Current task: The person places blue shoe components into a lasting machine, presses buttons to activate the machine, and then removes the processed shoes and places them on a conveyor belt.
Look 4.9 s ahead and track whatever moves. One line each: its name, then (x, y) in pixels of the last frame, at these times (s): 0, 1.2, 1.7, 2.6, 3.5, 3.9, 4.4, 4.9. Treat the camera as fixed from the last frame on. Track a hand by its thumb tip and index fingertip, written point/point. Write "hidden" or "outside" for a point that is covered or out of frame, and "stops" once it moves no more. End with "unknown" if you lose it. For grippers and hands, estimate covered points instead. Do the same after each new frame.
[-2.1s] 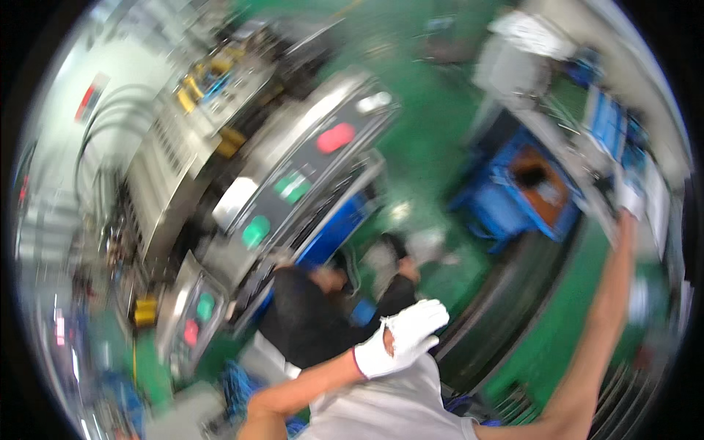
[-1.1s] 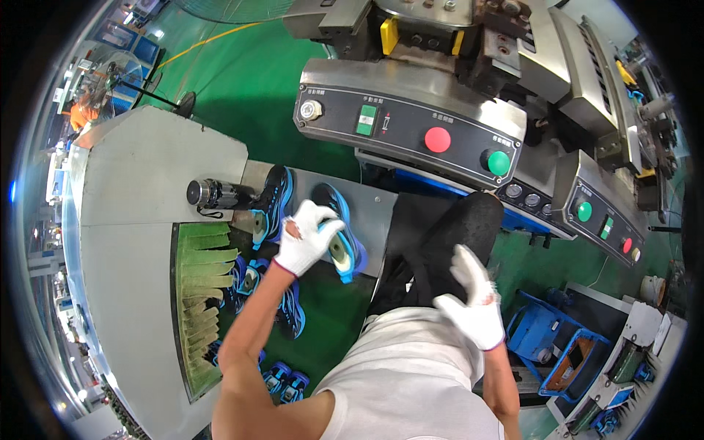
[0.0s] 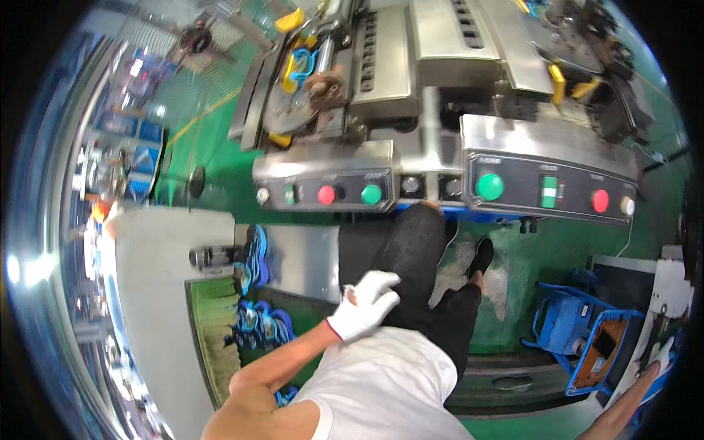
black and blue sneaker: hidden (318, 414) (301, 380) (503, 314) (462, 267) (429, 264) (409, 296) (469, 315)
left hand: (393, 299)/(394, 282) (307, 420)/(308, 430) (294, 383)/(292, 384) (415, 277)/(417, 245) (281, 321)/(292, 320) (271, 418)/(268, 425) (279, 382)/(284, 389) (353, 258)/(354, 232)

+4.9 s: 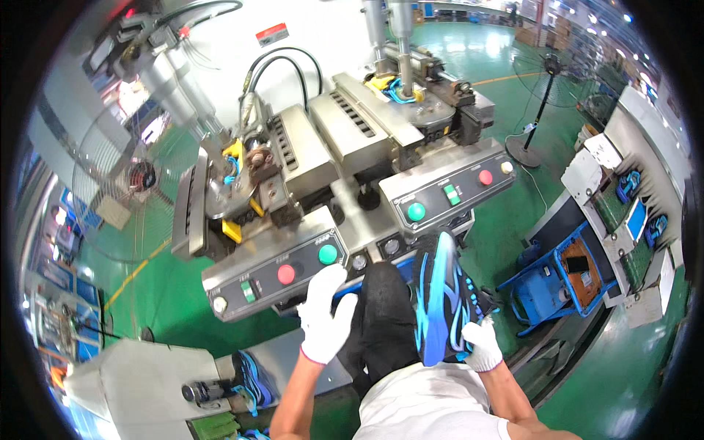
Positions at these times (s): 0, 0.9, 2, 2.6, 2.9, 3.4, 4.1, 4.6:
black and blue sneaker: (445, 299) (491, 261) (469, 143) (390, 115) (392, 84) stops
black and blue sneaker: (398, 91) (398, 91) (427, 187) (379, 311) (381, 312) (439, 280) hidden hidden
left hand: (342, 299)/(335, 277) (396, 146)/(384, 128) (403, 201)/(417, 184) (379, 328)/(385, 304) (379, 322)/(384, 302) (446, 280)/(454, 267) (473, 326)/(478, 310) (246, 417)/(230, 413)
right hand: (456, 331)/(460, 301) (488, 309)/(492, 293) (476, 169)/(481, 166) (390, 122)/(403, 115) (375, 213)/(382, 177) (446, 332)/(480, 283) unknown

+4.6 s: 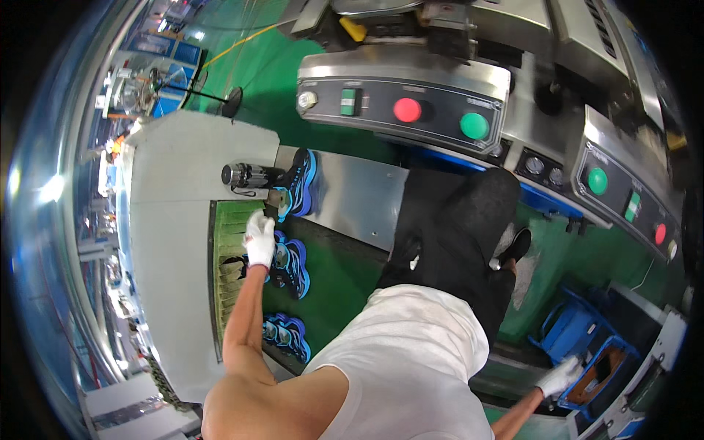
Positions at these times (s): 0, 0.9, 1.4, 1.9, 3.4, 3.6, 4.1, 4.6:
black and blue sneaker: (298, 185) (460, 256) hidden hidden hidden hidden hidden hidden
black and blue sneaker: outside outside outside outside outside outside (403, 11) (306, 106)
black and blue sneaker: (294, 267) (294, 267) hidden hidden (324, 197) (423, 204) (514, 264) (507, 97)
left hand: (272, 224)/(259, 212) (463, 225)/(463, 213) (521, 305)/(551, 291) (497, 286)/(510, 268) (355, 219)/(351, 205) (393, 85)/(387, 52) outside (285, 128)/(264, 102)
right hand: (575, 358)/(581, 362) (431, 291)/(469, 242) unknown

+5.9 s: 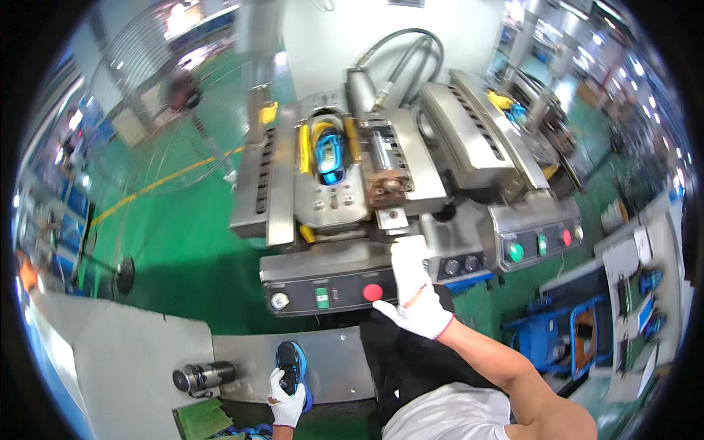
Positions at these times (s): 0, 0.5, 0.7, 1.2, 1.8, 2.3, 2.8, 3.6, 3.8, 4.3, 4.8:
black and blue sneaker: (516, 113) (516, 113) (516, 113) (516, 113) (516, 113) (516, 113) (516, 113) (484, 142) (496, 138) (537, 274) (465, 296)
black and blue sneaker: (292, 373) (472, 345) (590, 314) (646, 296) hidden hidden hidden hidden hidden (653, 276) (653, 276)
black and blue sneaker: hidden hidden hidden hidden outside outside (396, 360) (515, 340) (517, 326) (547, 164) (493, 145)
left hand: (303, 386)/(283, 372) (444, 356)/(437, 328) (557, 340)/(563, 307) (512, 363)/(519, 345) outside outside (404, 375)/(403, 369) (489, 127)/(488, 119) (501, 116)/(500, 109) (477, 313)/(498, 301) (440, 350)/(453, 334)
right hand: (381, 303)/(390, 257) (449, 383)/(477, 336) (534, 347)/(569, 322) (637, 287)/(642, 296) (520, 311)/(530, 299) (478, 296)/(478, 273) (410, 370)/(400, 356) (521, 360)/(516, 350) (521, 348)/(524, 336) (552, 176)/(555, 181) (485, 145)/(493, 141)

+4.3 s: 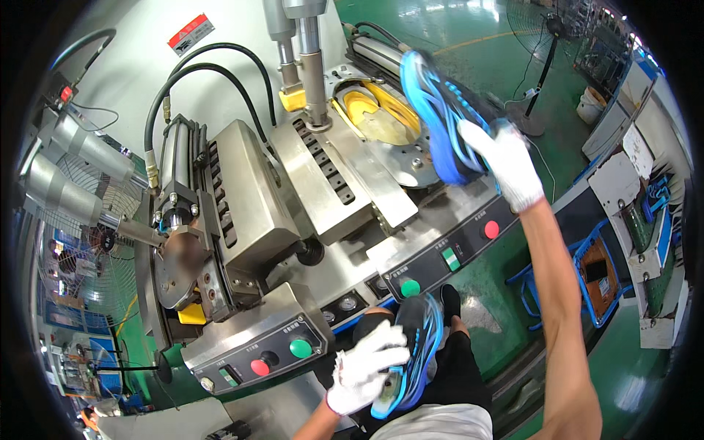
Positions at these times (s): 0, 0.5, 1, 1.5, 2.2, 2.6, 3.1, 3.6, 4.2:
black and blue sneaker: (410, 356) (349, 359) (348, 405) outside hidden (672, 282) stops
black and blue sneaker: (449, 119) (382, 115) (350, 94) stops
black and blue sneaker: outside outside outside outside outside outside outside outside (382, 390)
left hand: (388, 366)/(405, 354) (380, 390)/(389, 373) (396, 378)/(404, 364) (504, 368)/(522, 354) (484, 395)/(495, 378) (371, 404)/(367, 398) outside outside (253, 401)/(227, 391)
right hand: (460, 136)/(475, 135) (376, 122)/(389, 108) (382, 289)/(386, 245) (461, 408)/(512, 364) (670, 270)/(671, 275) (615, 298)/(629, 292) (445, 339)/(444, 317) outside (394, 400)/(382, 380)

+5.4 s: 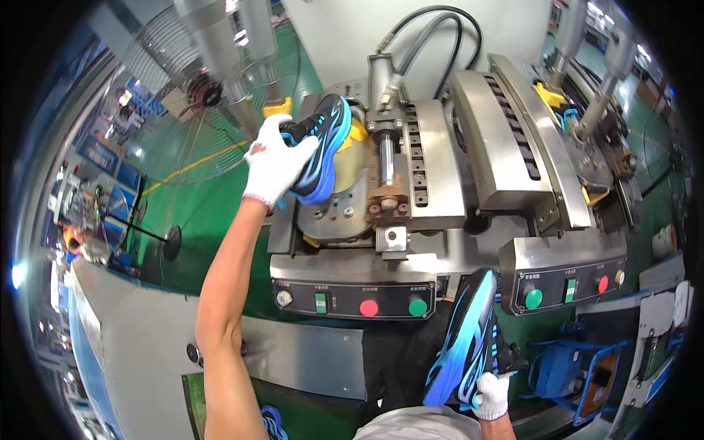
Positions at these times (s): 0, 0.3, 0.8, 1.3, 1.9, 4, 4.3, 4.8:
black and blue sneaker: (319, 148) (249, 328) (282, 358) (273, 364) (329, 397) hidden hidden hidden
black and blue sneaker: (468, 341) (420, 244) (373, 145) (353, 141) stops
black and blue sneaker: hidden hidden hidden hidden hidden outside outside (393, 393)
left hand: (310, 145)/(285, 124) (263, 343)/(242, 326) (306, 380)/(292, 371) (303, 369)/(288, 362) (318, 362)/(321, 361) outside outside (408, 390)/(410, 383)
right hand: (475, 378)/(484, 344) (427, 274)/(428, 257) (359, 142)/(363, 136) (315, 168)/(336, 145) (391, 404)/(398, 352) (516, 325)/(525, 302) (443, 362)/(441, 332) (402, 391)/(407, 372)

